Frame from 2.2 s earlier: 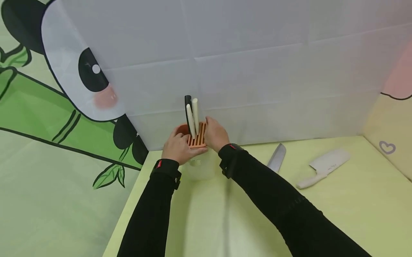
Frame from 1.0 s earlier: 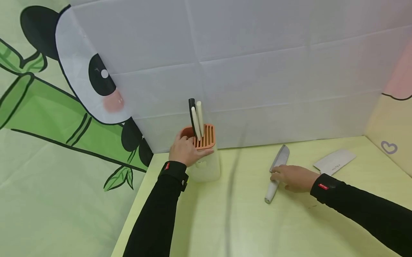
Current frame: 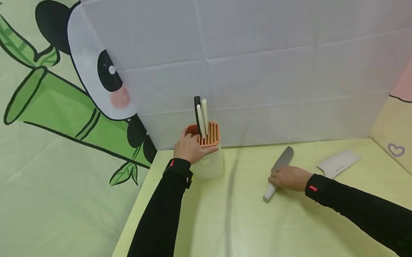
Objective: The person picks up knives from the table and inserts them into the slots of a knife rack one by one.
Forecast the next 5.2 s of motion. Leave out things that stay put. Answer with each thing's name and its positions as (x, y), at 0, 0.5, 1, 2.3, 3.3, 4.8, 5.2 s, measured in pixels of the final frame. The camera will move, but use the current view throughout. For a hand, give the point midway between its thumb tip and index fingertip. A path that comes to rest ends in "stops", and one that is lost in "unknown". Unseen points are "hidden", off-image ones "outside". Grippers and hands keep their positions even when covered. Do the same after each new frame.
white-handled knife with gray blade: (277, 172) (274, 156) (274, 126) (245, 84) (222, 95) (214, 112) (214, 117)
left hand: (202, 146) (205, 142) stops
right hand: (270, 180) (267, 162) (263, 134) (236, 84) (212, 92) (205, 114) (206, 120)

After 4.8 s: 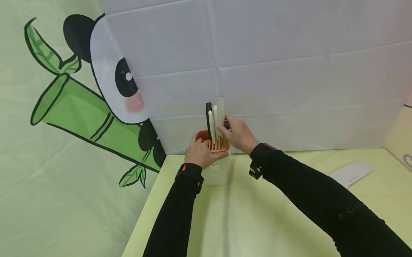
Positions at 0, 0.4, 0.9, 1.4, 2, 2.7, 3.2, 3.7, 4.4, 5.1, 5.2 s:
white-handled knife with gray blade: (221, 124) (222, 128) (221, 130) (221, 131) (219, 132) (218, 135) stops
white cleaver: (347, 176) (347, 176) (347, 176) (347, 176) (347, 176) (347, 176) (347, 176) (347, 176) (358, 184) (348, 180) (349, 180)
right hand: (213, 125) (213, 130) (214, 132) (213, 133) (212, 137) (213, 138) (265, 155) (332, 192) (318, 195) (314, 211) (317, 212)

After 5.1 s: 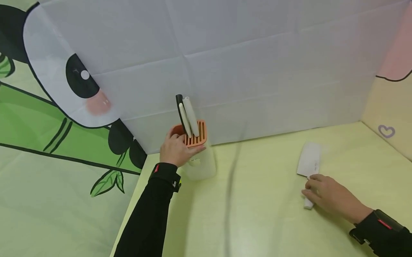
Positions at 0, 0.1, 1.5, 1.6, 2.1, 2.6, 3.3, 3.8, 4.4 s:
white cleaver: (308, 168) (309, 168) (332, 183) (332, 184) (313, 193) (305, 219) (297, 249) (284, 233) (275, 190)
left hand: (190, 145) (190, 144) (181, 137) (176, 137) (174, 158) (206, 160) (227, 190) (229, 199) (233, 186)
right hand: (298, 192) (301, 193) (328, 202) (327, 203) (311, 204) (314, 201) (310, 189) (301, 178) (292, 152)

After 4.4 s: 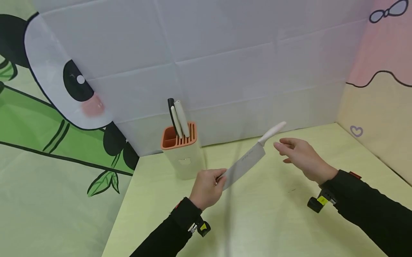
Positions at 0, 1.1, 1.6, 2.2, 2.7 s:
white cleaver: (251, 158) (264, 147) (265, 136) (244, 104) (212, 91)
left hand: (223, 174) (245, 181) (215, 164) (173, 140) (181, 140)
right hand: (272, 143) (262, 136) (264, 122) (238, 92) (204, 84)

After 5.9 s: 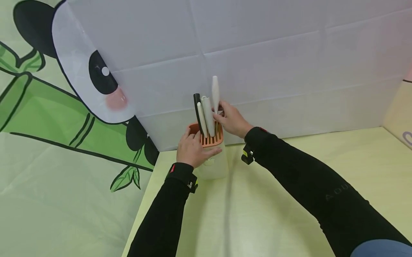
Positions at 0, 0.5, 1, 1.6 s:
right hand: (206, 111) (206, 117) (206, 122) (207, 127)

